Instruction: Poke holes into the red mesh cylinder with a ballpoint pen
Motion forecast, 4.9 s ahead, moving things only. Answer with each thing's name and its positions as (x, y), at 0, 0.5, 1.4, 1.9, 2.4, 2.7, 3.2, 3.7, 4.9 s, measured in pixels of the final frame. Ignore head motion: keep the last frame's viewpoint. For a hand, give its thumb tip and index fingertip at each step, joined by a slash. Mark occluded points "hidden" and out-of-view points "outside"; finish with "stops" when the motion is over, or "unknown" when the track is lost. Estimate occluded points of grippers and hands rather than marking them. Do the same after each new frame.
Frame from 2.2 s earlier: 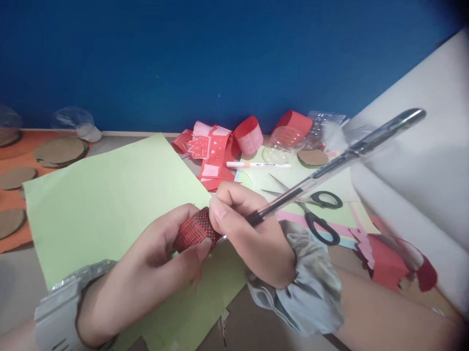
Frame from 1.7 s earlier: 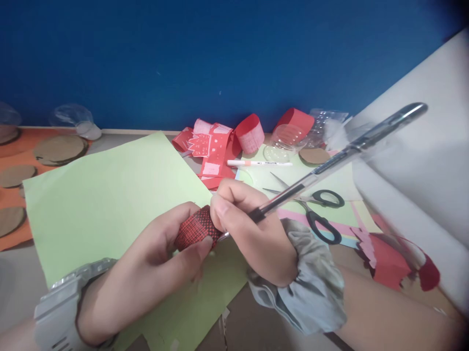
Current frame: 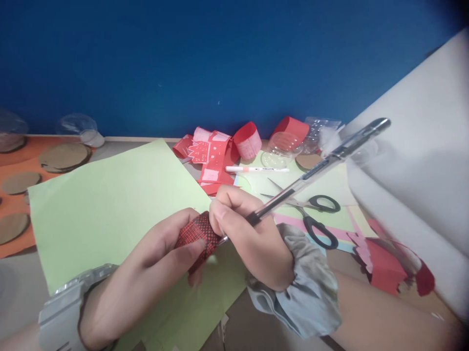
red mesh-patterned cylinder: (198, 235) (202, 239) (198, 229) (209, 250) (210, 253) (210, 254) stops
black and clear ballpoint pen: (302, 182) (289, 187) (312, 192) (306, 196) (311, 191) (315, 193) (326, 197) stops
left hand: (207, 234)/(198, 265) (207, 238)/(203, 273) (197, 217)/(195, 250) (212, 243)/(202, 280) unknown
right hand: (210, 207)/(232, 230) (220, 185)/(233, 219) (243, 170)/(246, 201) (207, 202)/(233, 228) (207, 202)/(232, 226) (206, 207)/(231, 228) (206, 214)/(227, 232) (207, 214)/(229, 233) (205, 207)/(228, 231)

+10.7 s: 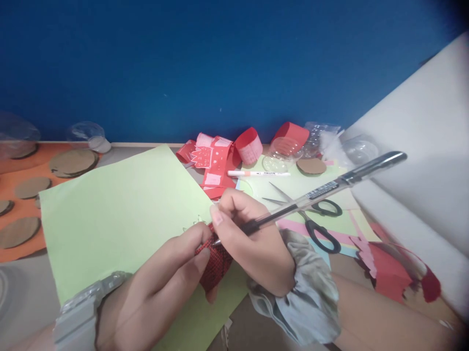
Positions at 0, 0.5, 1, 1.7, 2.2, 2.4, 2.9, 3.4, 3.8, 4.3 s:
right hand: (208, 211)/(232, 233) (206, 212)/(231, 231) (206, 212)/(232, 232) (204, 213)/(229, 232) (207, 210)/(231, 230) (208, 210)/(231, 230) (208, 211)/(231, 230) (220, 200)/(238, 229) (212, 212)/(236, 233) (210, 212)/(236, 235)

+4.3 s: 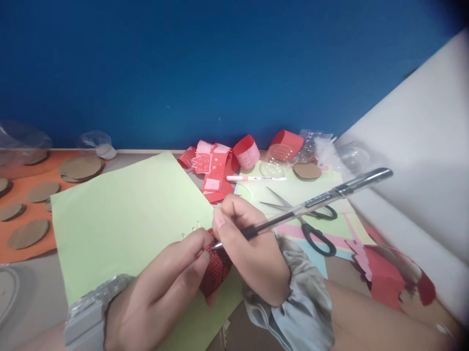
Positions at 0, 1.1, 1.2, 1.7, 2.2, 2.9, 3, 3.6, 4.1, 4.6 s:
black and clear ballpoint pen: (300, 210) (295, 206) (292, 204) (286, 203) (287, 204) (308, 210) (301, 207) (298, 198) (307, 201) (298, 199)
left hand: (209, 251)/(210, 292) (216, 254)/(210, 289) (216, 256)/(210, 288) (216, 258)/(215, 279) (217, 259)/(213, 285) (210, 245)/(210, 285) (210, 244)/(209, 285) (210, 246)/(206, 285) (214, 252)/(214, 281) (213, 251)/(204, 286)
right hand: (210, 214)/(233, 235) (208, 214)/(231, 234) (208, 211)/(232, 233) (207, 214)/(229, 232) (208, 214)/(231, 232) (222, 203)/(241, 230) (218, 206)/(238, 231) (216, 209)/(239, 231) (212, 218)/(236, 237) (211, 216)/(232, 236)

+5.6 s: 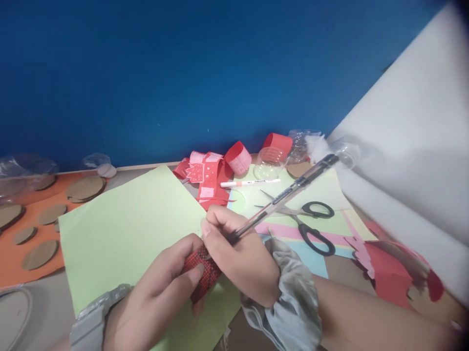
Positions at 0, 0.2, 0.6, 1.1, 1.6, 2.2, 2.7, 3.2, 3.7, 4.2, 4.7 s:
left hand: (207, 264)/(198, 291) (203, 265)/(199, 288) (203, 263)/(200, 286) (204, 262)/(197, 289) (205, 260)/(198, 289) (204, 259)/(197, 290) (205, 263)/(196, 293) (205, 258)/(198, 290) (205, 257)/(203, 286) (205, 258)/(206, 281) (205, 258)/(203, 285)

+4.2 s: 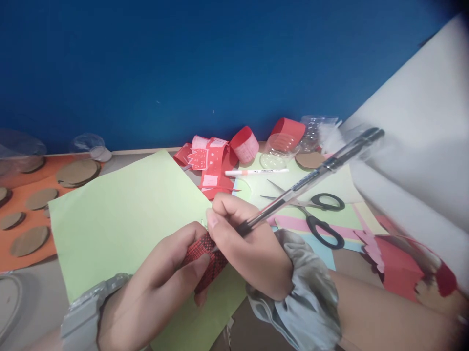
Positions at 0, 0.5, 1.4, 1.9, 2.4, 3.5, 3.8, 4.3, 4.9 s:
black and clear ballpoint pen: (297, 191) (295, 190) (293, 190) (290, 188) (289, 188) (339, 203) (326, 199) (306, 190) (299, 186)
left hand: (208, 249)/(210, 273) (209, 249)/(206, 277) (208, 250)/(202, 285) (207, 249)/(200, 286) (207, 249)/(201, 285) (206, 248)/(199, 273) (209, 251)/(204, 271) (210, 252)/(209, 270) (206, 255)/(204, 274)
right hand: (204, 218)/(229, 235) (203, 218)/(227, 235) (202, 218)/(229, 235) (203, 216)/(229, 233) (203, 217)/(230, 234) (213, 212)/(243, 236) (205, 219)/(232, 239) (204, 220)/(228, 236) (202, 220)/(227, 237)

